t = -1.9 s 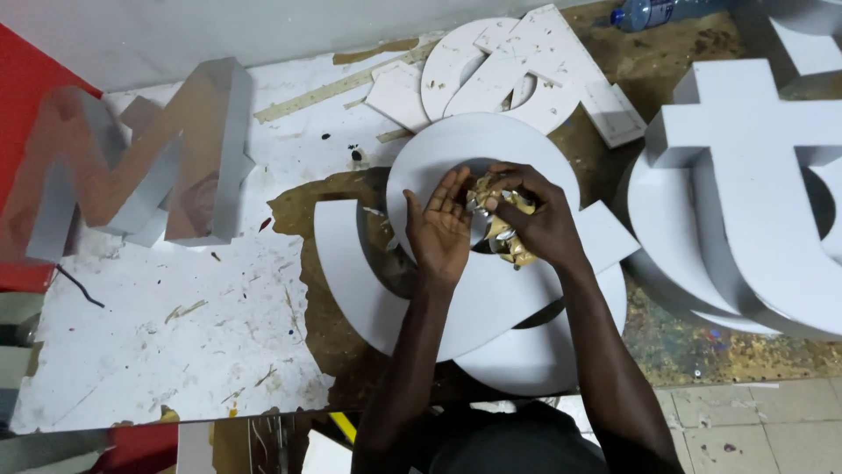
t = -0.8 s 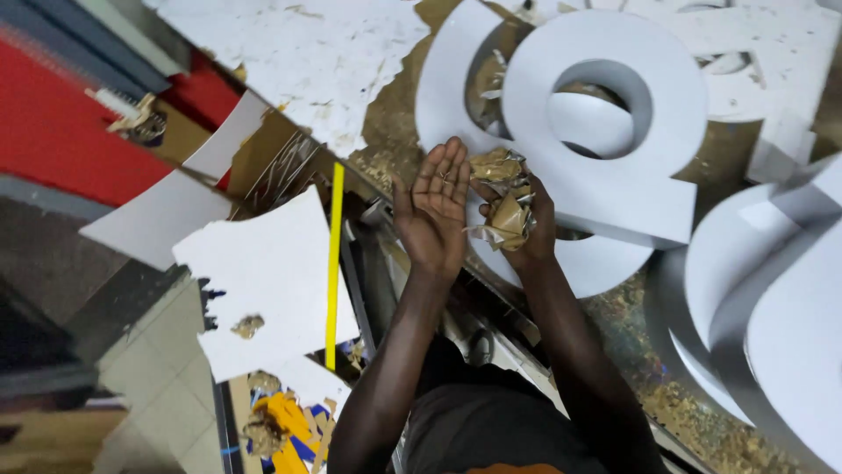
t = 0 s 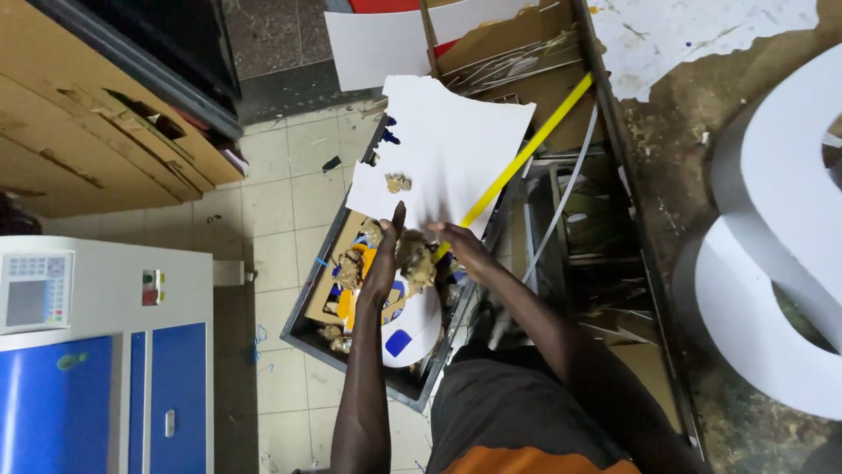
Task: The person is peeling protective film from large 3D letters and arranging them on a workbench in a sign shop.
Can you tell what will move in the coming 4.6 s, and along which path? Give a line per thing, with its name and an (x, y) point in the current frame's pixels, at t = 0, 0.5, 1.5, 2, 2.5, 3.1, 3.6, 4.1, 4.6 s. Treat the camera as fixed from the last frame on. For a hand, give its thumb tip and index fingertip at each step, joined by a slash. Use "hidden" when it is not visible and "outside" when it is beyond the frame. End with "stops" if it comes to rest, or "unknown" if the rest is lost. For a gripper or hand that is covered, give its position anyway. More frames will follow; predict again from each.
crumpled wad of brown and silver film: (416, 258) (387, 246) hidden hidden hidden hidden hidden hidden hidden
white 3D letter g: (796, 184) (796, 184) (796, 184) outside outside outside outside (783, 274) (744, 282)
left hand: (384, 214)/(402, 199) (444, 192)/(471, 176) outside outside outside outside (758, 164)/(777, 153) (788, 178)/(801, 163) (832, 176)/(832, 158)
right hand: (437, 222)/(428, 223) (459, 230)/(448, 188) (825, 124)/outside outside outside outside outside outside (810, 291)/outside

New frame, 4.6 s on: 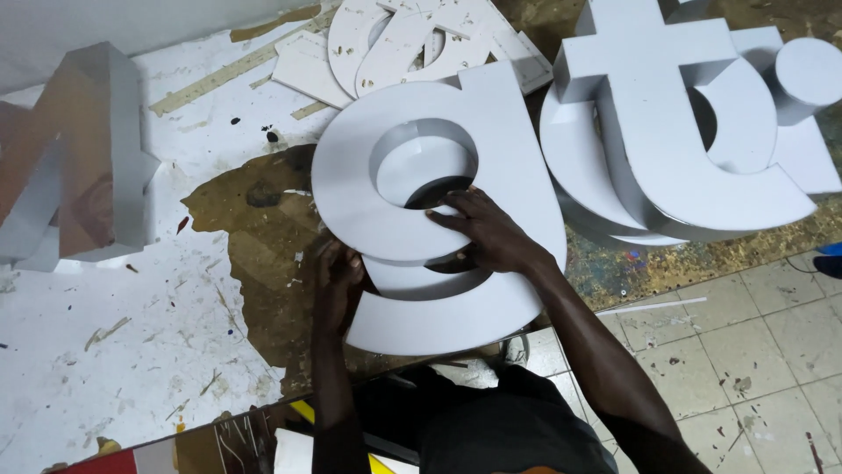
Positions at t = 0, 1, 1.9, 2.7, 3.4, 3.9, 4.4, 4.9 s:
white 3D letter g: (438, 224) (485, 204) stops
silver film-covered 3D letter M: (63, 165) (63, 165) (18, 199) (77, 275) (119, 297) (120, 301) (106, 318) (106, 318)
left hand: (360, 259)/(343, 244) (185, 259)/(189, 265) (53, 218)/(70, 228) (176, 256)/(179, 277) (259, 274)/(237, 281) (266, 292)/(226, 287) (164, 262)/(143, 255) (89, 219)/(28, 211)
right hand: (455, 262)/(430, 216) (236, 285)/(227, 267) (103, 233)/(154, 195) (214, 249)/(219, 203) (259, 264)/(265, 220) (282, 263)/(276, 218) (189, 269)/(158, 249) (143, 284)/(156, 269)

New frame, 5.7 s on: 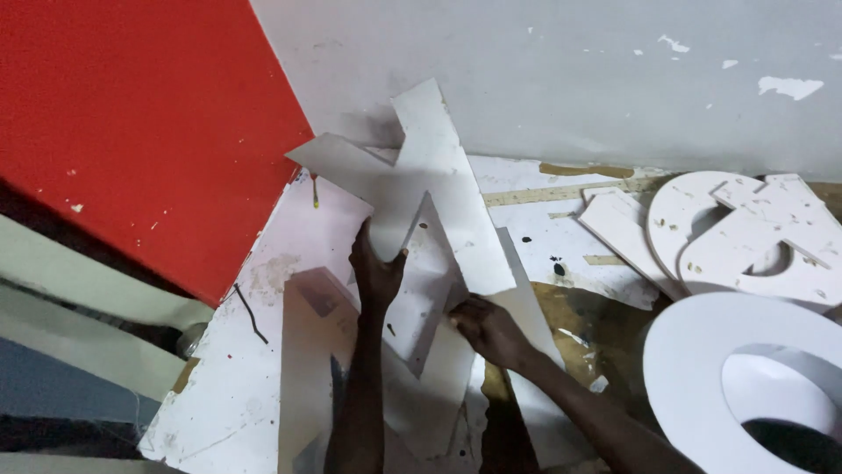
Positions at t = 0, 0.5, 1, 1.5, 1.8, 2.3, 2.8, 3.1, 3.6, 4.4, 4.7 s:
silver film-covered 3D letter K: (414, 184) (539, 242) (784, 387) outside outside stops
left hand: (404, 250)/(369, 217) (504, 318)/(479, 267) (666, 428)/(680, 369) outside/(812, 446) outside outside outside outside outside outside outside
right hand: (453, 325)/(448, 320) (678, 313)/(674, 289) outside outside outside outside outside outside outside outside outside

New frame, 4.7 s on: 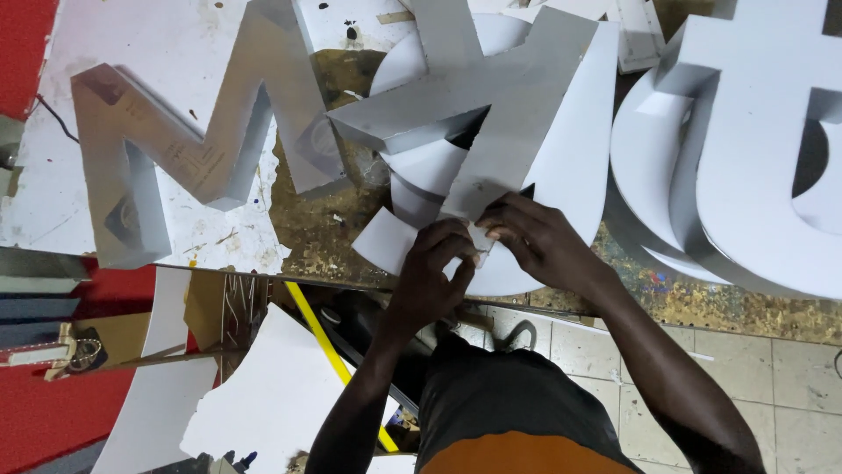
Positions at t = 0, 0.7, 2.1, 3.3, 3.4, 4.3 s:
torn piece of tan protective film: hidden hidden (491, 205) (579, 141) (544, 161) (452, 202)
left hand: (476, 257)/(476, 256) (468, 238)/(467, 235) (481, 210)/(477, 213) (481, 235)/(464, 247) (480, 232)/(463, 246) (439, 171)/(440, 195)
right hand: (489, 234)/(479, 226) (493, 247)/(487, 247) (487, 232)/(482, 192) (584, 114)/(578, 108) (542, 141)/(528, 141) (455, 208)/(444, 189)

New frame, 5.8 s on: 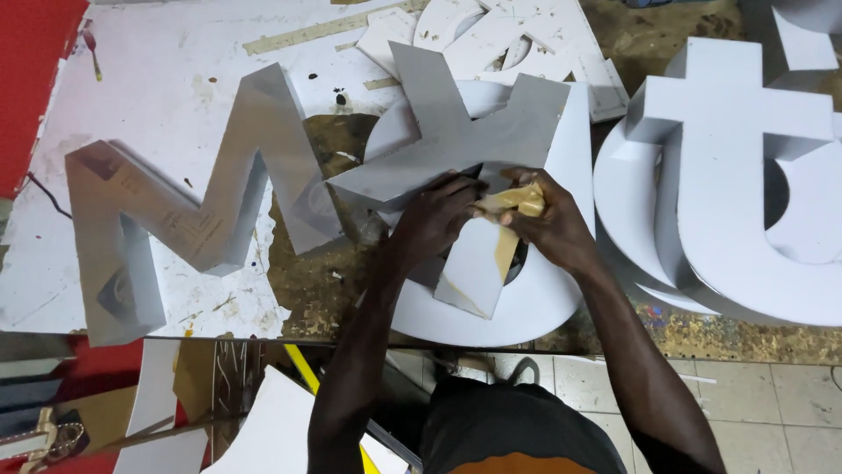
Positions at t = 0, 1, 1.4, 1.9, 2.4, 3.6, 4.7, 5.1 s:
torn piece of tan protective film: (513, 200) (537, 171) (565, 168) (692, 146) (589, 200) (564, 207) (563, 221) (561, 218)
left hand: (480, 211)/(484, 197) (497, 237)/(489, 152) (499, 238)/(486, 156) (494, 233)/(489, 163) (521, 191)/(531, 187) (521, 180)/(536, 193) (526, 191)/(528, 194) (529, 189)/(526, 199)
right hand: (496, 216)/(507, 179) (517, 174)/(522, 193) (559, 155)/(549, 162) (695, 118)/(688, 115) (574, 192)/(577, 181) (563, 207)/(557, 184) (548, 193)/(545, 212) (545, 194)/(543, 213)

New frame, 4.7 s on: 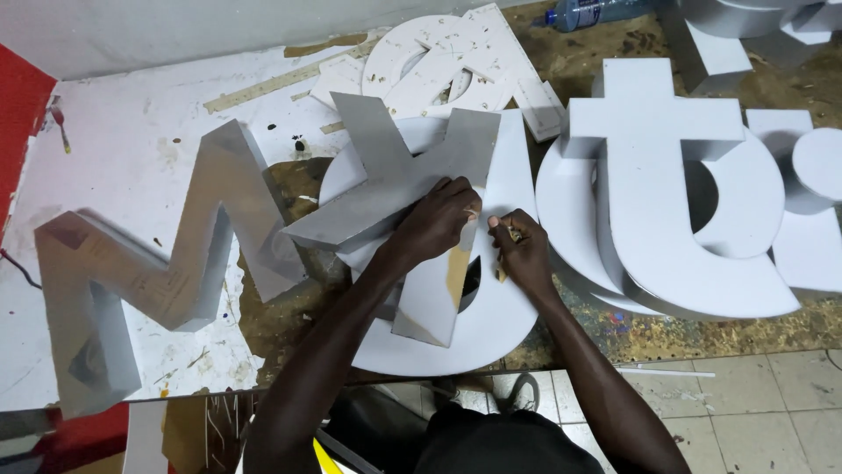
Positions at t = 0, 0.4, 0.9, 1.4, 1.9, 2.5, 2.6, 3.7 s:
left hand: (470, 215)/(472, 218) (474, 213)/(471, 222) (475, 213)/(475, 221) (466, 217)/(473, 223) (475, 212)/(478, 216) (459, 226)/(474, 217) (457, 228)/(473, 218) (456, 196)/(469, 188)
right hand: (491, 215)/(492, 233) (489, 215)/(491, 234) (488, 217)/(490, 235) (488, 217)/(488, 235) (489, 217)/(490, 233) (485, 224)/(487, 218) (483, 226)/(485, 206) (467, 243)/(467, 244)

